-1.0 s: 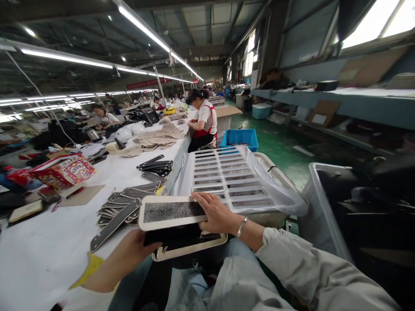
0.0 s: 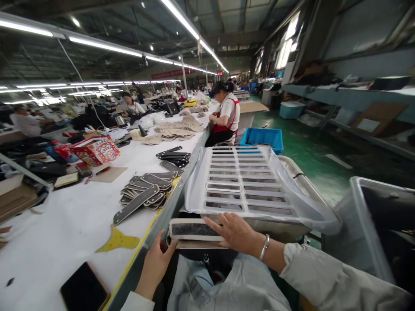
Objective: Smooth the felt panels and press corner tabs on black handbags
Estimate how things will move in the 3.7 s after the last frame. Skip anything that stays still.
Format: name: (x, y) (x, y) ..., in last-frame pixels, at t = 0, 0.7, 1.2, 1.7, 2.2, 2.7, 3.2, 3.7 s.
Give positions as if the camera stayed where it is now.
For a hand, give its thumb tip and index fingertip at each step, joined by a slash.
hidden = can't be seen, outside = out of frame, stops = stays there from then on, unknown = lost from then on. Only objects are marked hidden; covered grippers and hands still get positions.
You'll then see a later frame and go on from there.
bag liner with cream-edged grey felt panel: (196, 230) (198, 237) (197, 237) (197, 236) (195, 233) (206, 235) stops
black handbag with cream trim: (200, 251) (197, 250) (198, 249) (198, 250) (197, 244) (207, 244) stops
left hand: (174, 239)/(164, 231) (168, 240)/(166, 229) (168, 242)/(176, 234) (168, 238)/(176, 237) (209, 261)/(209, 236) (214, 265)/(214, 239) (217, 266)/(232, 234) (217, 260)/(233, 236)
right hand: (221, 244)/(206, 218) (223, 252)/(205, 226) (222, 253)/(204, 227) (219, 255)/(203, 226) (219, 253)/(206, 226) (241, 221)/(237, 210) (244, 241)/(233, 227) (249, 237)/(238, 220)

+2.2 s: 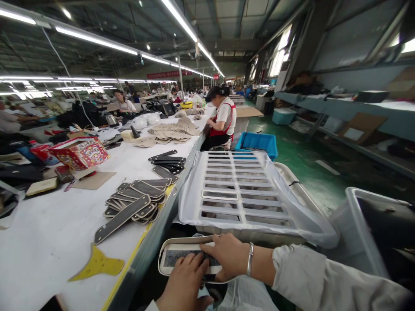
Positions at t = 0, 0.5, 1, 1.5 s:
bag liner with cream-edged grey felt panel: (189, 257) (202, 259) stops
black handbag with cream trim: (191, 271) (203, 270) stops
left hand: (205, 296)/(205, 261) (211, 300)/(210, 263) (215, 299)/(231, 257) (214, 291)/(232, 259)
right hand: (216, 283)/(201, 248) (241, 242)/(236, 227) (244, 265)/(231, 247) (250, 261)/(236, 238)

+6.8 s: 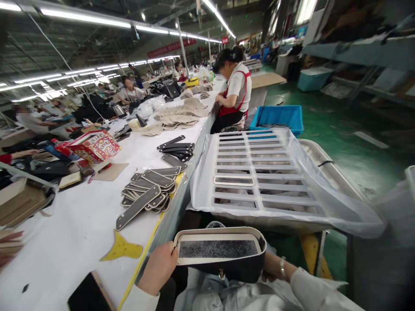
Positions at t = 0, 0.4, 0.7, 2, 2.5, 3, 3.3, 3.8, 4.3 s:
right hand: (252, 252)/(251, 263) (257, 246)/(273, 267) (267, 265)/(266, 272) (268, 256)/(266, 261) stops

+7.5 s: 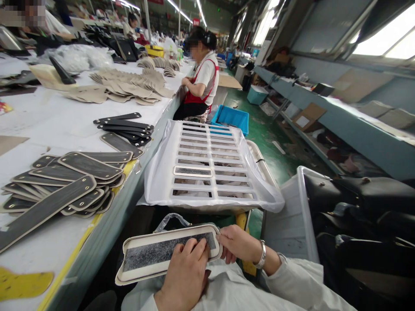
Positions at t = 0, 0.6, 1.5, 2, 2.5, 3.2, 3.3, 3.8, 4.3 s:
bag liner with cream-edged grey felt panel: (169, 251) (168, 251) (179, 250) (177, 249) (174, 250) (183, 258) (181, 256) stops
black handbag with cream trim: (169, 263) (168, 264) (177, 265) (175, 262) (175, 261) (183, 274) (182, 274) (182, 274) (181, 268)
left hand: (208, 267)/(210, 246) (209, 270)/(211, 247) (137, 261)/(141, 255) (130, 253)/(115, 257) (134, 250)/(123, 252) (190, 241)/(199, 235) (199, 238)/(201, 233) (199, 238)/(202, 229) (197, 240)/(203, 229)
right hand: (214, 239)/(222, 249) (217, 232)/(219, 249) (208, 239)/(219, 244) (210, 241)/(219, 245) (213, 240)/(220, 242) (215, 232)/(206, 235) (215, 232)/(205, 235) (211, 238)/(207, 240) (205, 237)/(203, 233)

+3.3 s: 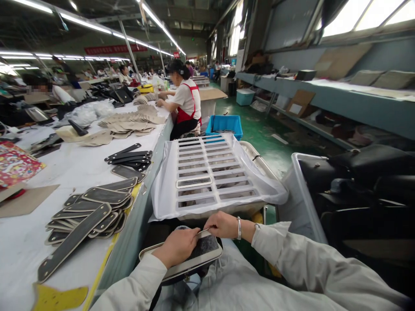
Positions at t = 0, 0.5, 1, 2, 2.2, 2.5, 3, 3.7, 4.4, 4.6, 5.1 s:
bag liner with cream-edged grey felt panel: (185, 255) (184, 256) (184, 254) (179, 252) (178, 251) (177, 251) (179, 251) (181, 249) (178, 253) stops
black handbag with cream trim: (187, 270) (186, 270) (186, 266) (179, 264) stops
left hand: (197, 236)/(201, 233) (198, 236)/(202, 230) (197, 239)/(203, 229) (157, 251)/(173, 238) unknown
right hand: (211, 229)/(204, 234) (207, 234)/(206, 237) (204, 236)/(204, 233) (175, 240)/(175, 241) (168, 242)/(168, 246) (157, 246)/(157, 249) (149, 250)/(152, 253) (197, 229)/(192, 228) (215, 255)/(214, 257) (215, 252)/(214, 257) (215, 249)/(208, 240)

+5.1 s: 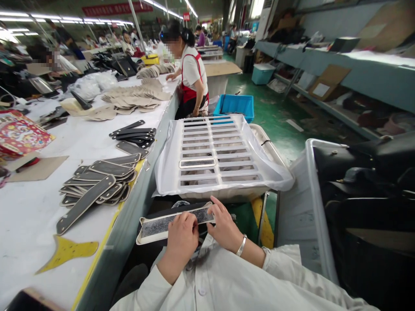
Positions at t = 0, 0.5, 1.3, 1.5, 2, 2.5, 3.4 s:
black handbag with cream trim: (178, 232) (180, 236) (174, 241) (172, 239) (171, 237) stops
left hand: (193, 225)/(195, 225) (186, 231)/(185, 234) (163, 235)/(162, 239) (160, 234)/(160, 239) (152, 236)/(153, 234) (142, 237)/(143, 241) (137, 239)/(139, 242)
right hand: (213, 223)/(207, 215) (206, 242)/(196, 227) (188, 241)/(180, 227) (184, 240)/(177, 227) (171, 242)/(165, 228) (155, 259)/(155, 227) (156, 255)/(154, 225)

